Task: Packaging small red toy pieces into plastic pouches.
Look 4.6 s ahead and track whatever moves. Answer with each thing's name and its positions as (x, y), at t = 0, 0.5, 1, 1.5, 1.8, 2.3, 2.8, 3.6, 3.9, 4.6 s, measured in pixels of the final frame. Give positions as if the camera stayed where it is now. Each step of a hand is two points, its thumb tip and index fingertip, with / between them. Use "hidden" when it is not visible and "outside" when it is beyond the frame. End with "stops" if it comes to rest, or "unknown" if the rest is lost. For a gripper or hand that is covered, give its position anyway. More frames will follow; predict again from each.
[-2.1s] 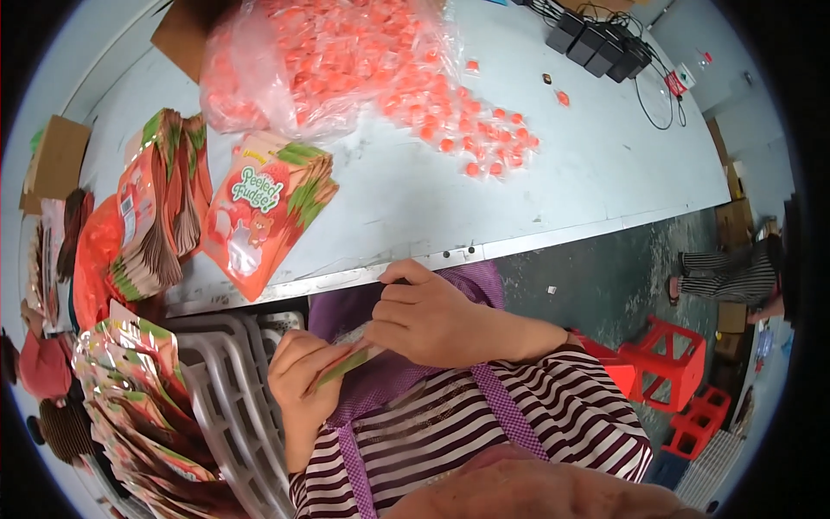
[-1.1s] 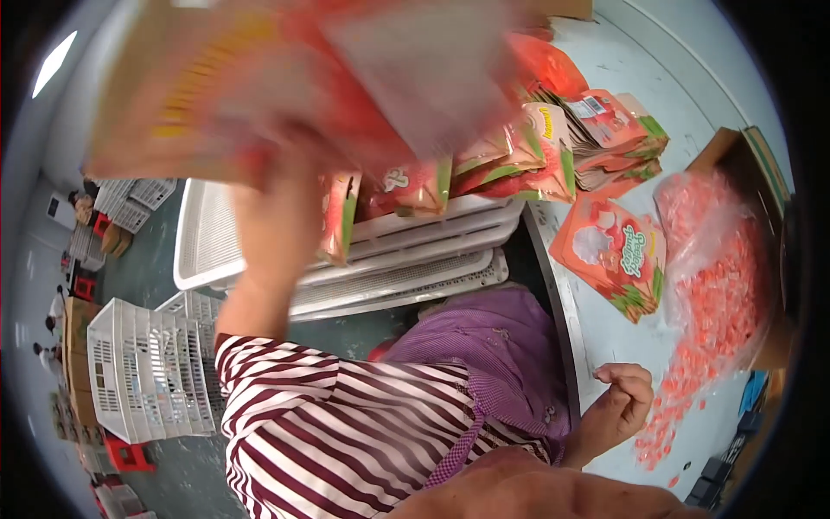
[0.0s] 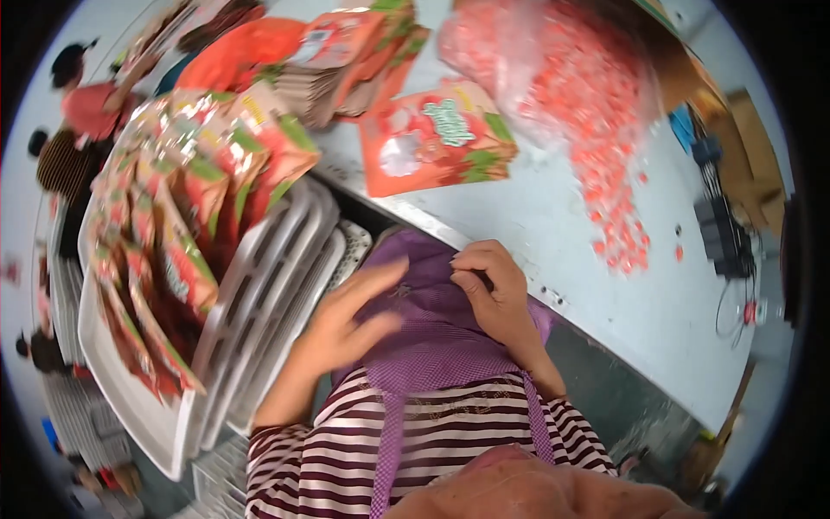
red Peeled Fudge pouch: (421, 140) (437, 165) (419, 175) (442, 171) (453, 183) (451, 210) (435, 199) (438, 201) stops
left hand: (392, 328)/(397, 277) (447, 216)/(451, 191) (440, 230)/(443, 207) (446, 215)/(447, 222) (448, 224)/(452, 185) (448, 252)/(462, 241) (463, 217)/(452, 213) unknown
right hand: (456, 274)/(458, 266) (517, 238)/(520, 227) (469, 206)/(471, 213) (466, 239)/(478, 247) (495, 234)/(502, 232) (492, 256)/(498, 252) (571, 260)/(583, 250) (558, 248)/(573, 236) (562, 213)/(580, 203) (541, 212)/(555, 201)

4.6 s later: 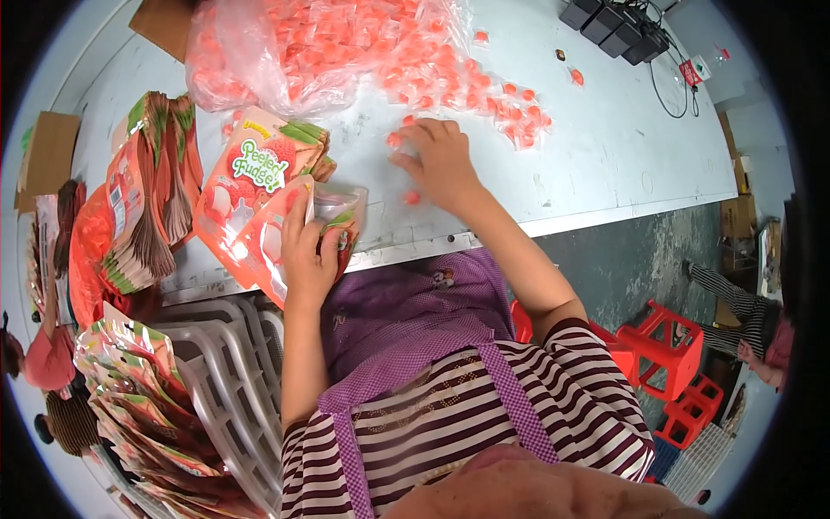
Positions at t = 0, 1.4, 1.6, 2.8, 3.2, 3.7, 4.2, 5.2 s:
right hand: (396, 159)/(401, 136) (434, 121)/(441, 100) (434, 138)/(439, 118) (477, 125)/(475, 107) (432, 164)/(431, 140) (487, 164)/(491, 149) (503, 140)/(508, 122) (542, 140)/(549, 122)

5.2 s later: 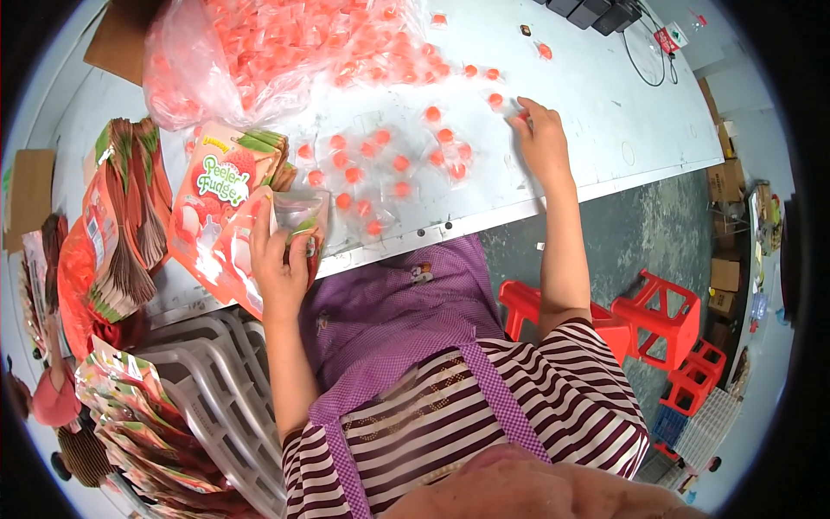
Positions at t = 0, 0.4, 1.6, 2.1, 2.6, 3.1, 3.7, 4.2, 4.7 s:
red Peeled Fudge pouch: (270, 247) (270, 248) (275, 246) (271, 247) (264, 247) (270, 247) (274, 250) (267, 262) (281, 319)
handful of wrapped red pieces: (447, 149) (444, 150) (406, 166) (425, 155) (323, 187) (327, 193) (321, 190) (309, 230) (302, 253)
left hand: (301, 236)/(290, 237) (300, 235)/(290, 236) (295, 238)/(288, 226) (297, 241)/(293, 234) (303, 228)/(300, 219) (315, 229)/(313, 222) (324, 238)/(323, 232) (292, 249)/(286, 248) (294, 310)/(289, 305)
right hand: (512, 120)/(518, 101) (438, 150)/(442, 107) (397, 194)/(392, 168) (398, 165)/(403, 158) (301, 208)/(312, 199) (302, 193)/(315, 182) (295, 199)/(303, 187) (300, 282)/(297, 238) (323, 344)/(303, 312)

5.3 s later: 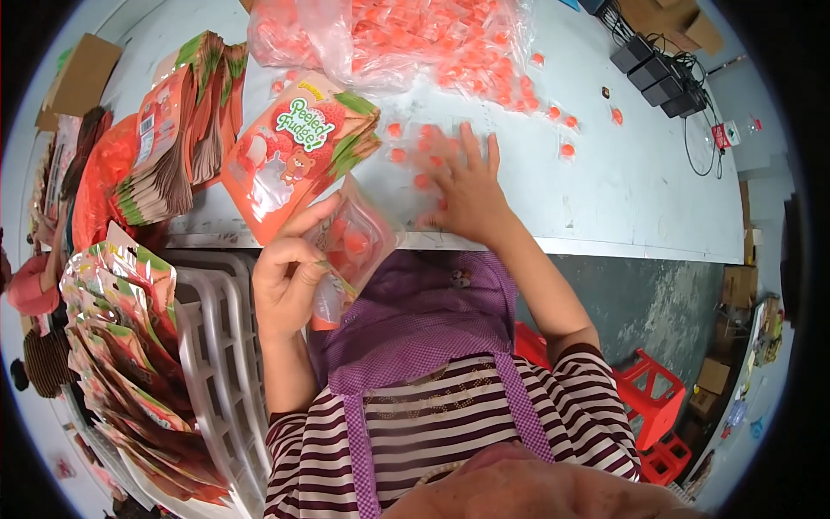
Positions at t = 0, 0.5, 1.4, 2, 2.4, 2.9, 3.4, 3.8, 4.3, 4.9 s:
red Peeled Fudge pouch: (345, 252) (335, 228) (367, 210) (367, 240) (359, 244) (364, 239) (372, 243) (373, 241) (370, 268) (360, 253)
handful of wrapped red pieces: (350, 241) (335, 221) hidden hidden hidden hidden hidden hidden hidden hidden
handful of wrapped red pieces: (431, 169) (424, 170) (478, 153) (386, 209) (356, 234) (360, 230) (369, 235) hidden hidden hidden
few wrapped red pieces: hidden (402, 130) (402, 130) (402, 130) (402, 130) (405, 157) (407, 163) (424, 156) (363, 227) hidden
left hand: (321, 265)/(314, 257) (320, 248)/(317, 254) (397, 212)/(398, 208) (365, 226)/(366, 226) (332, 252)/(326, 248) (341, 247)/(336, 246) (351, 246)/(347, 246) (359, 233)/(356, 228) (369, 244)/(360, 235) (337, 251)/(327, 246)
right hand: (418, 229)/(412, 158) (415, 185)/(421, 167) (462, 148)/(449, 140) (415, 230)/(392, 203) (408, 196)/(405, 164) (399, 170)/(401, 154) (404, 175)/(406, 158) (417, 167)/(426, 156) (362, 248)/(369, 211) (389, 307)/(374, 239)

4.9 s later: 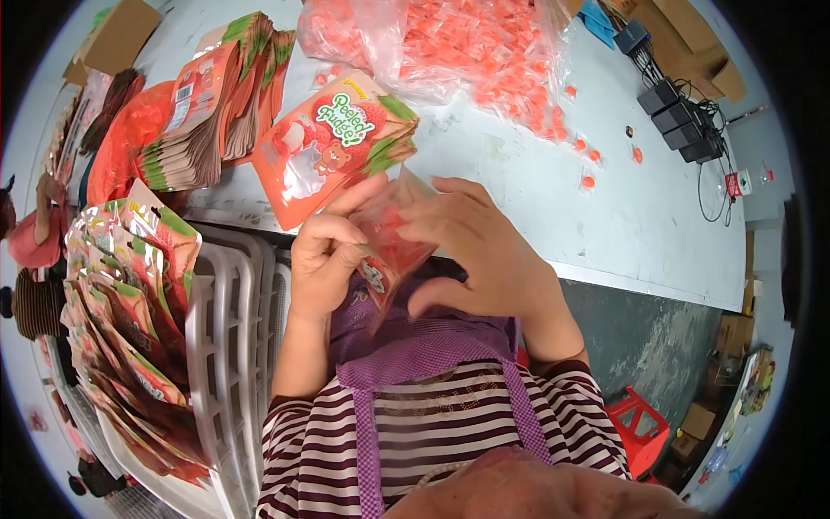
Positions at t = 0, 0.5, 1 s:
red Peeled Fudge pouch: (392, 249) (399, 304) (412, 264)
left hand: (369, 244)/(360, 237) (419, 274)/(419, 275) (372, 271)/(371, 267)
right hand: (416, 304)/(412, 236) (422, 315)/(406, 293) (460, 269)/(462, 209)

